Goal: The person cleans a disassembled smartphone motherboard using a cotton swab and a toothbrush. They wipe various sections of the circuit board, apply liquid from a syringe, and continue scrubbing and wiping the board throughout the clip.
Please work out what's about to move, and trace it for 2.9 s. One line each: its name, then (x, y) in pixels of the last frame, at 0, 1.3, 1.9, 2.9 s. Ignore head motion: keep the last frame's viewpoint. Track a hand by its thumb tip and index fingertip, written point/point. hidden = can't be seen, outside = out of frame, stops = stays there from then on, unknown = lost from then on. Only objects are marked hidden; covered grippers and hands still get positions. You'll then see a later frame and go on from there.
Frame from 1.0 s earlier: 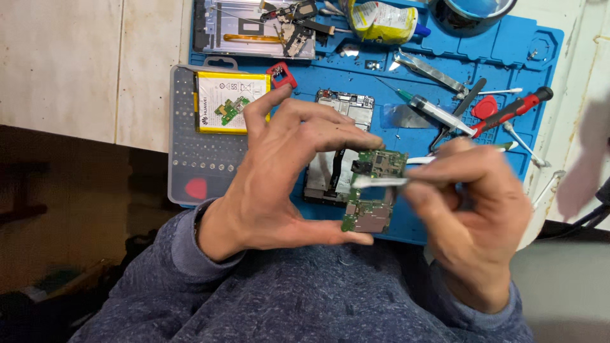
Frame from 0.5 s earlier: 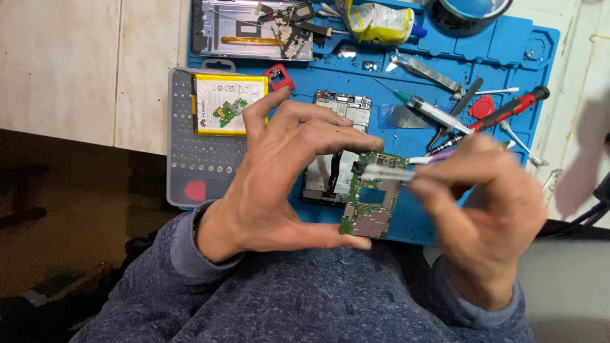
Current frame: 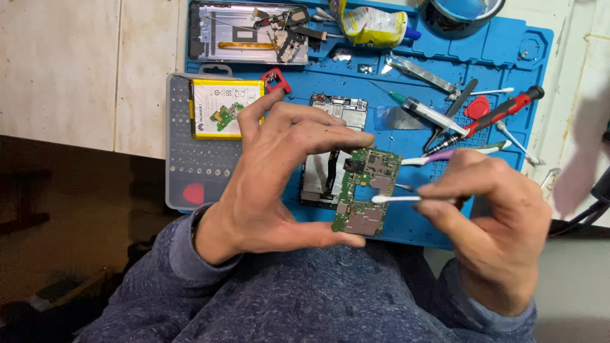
green smartphone motherboard: (367, 191) (345, 183) (355, 180) (359, 172)
white cotton swab: (415, 198) (428, 185) (480, 182) (473, 196)
left hand: (361, 254)/(360, 141) (361, 228)/(337, 146) (362, 226)/(352, 132) (362, 219)/(365, 135)
right hand: (418, 199)/(428, 189) (430, 185)/(440, 188) (487, 190)/(492, 182) (523, 164)/(535, 160)

